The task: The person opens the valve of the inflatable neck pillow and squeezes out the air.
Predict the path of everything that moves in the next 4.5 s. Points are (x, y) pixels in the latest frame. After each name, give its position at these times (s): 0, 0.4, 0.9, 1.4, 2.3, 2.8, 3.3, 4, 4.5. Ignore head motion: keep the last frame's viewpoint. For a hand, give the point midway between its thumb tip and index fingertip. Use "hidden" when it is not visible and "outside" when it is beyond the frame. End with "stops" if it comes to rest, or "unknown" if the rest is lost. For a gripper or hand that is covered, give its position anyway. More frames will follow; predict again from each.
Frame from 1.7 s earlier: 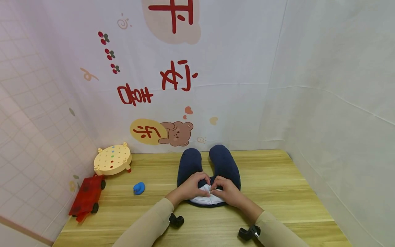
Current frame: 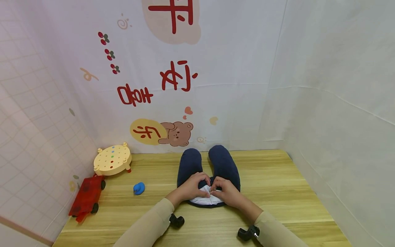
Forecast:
left hand: (210, 193) (210, 193) (210, 193) (195, 152) (201, 162) (198, 165) (202, 180) (204, 192) (205, 194)

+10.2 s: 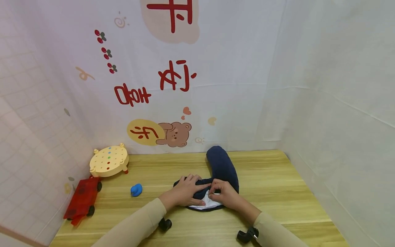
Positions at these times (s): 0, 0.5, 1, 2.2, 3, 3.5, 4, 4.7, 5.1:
right hand: (209, 199) (209, 197) (211, 195) (212, 149) (213, 153) (218, 160) (218, 176) (219, 191) (220, 195)

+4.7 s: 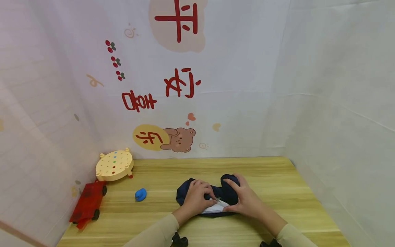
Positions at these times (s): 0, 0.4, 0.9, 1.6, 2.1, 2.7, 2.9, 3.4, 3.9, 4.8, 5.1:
right hand: (223, 197) (223, 200) (222, 202) (220, 201) (220, 202) (220, 202) (220, 202) (216, 201) stops

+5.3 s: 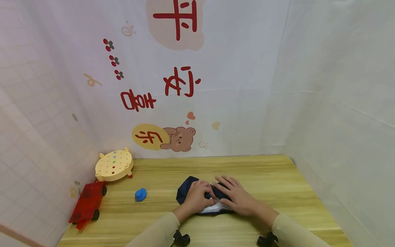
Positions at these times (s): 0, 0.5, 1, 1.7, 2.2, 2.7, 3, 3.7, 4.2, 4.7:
left hand: (216, 203) (216, 203) (216, 203) (215, 203) (215, 201) (210, 194) (208, 190) (211, 198) stops
right hand: (217, 194) (216, 196) (216, 196) (215, 198) (215, 200) (214, 200) stops

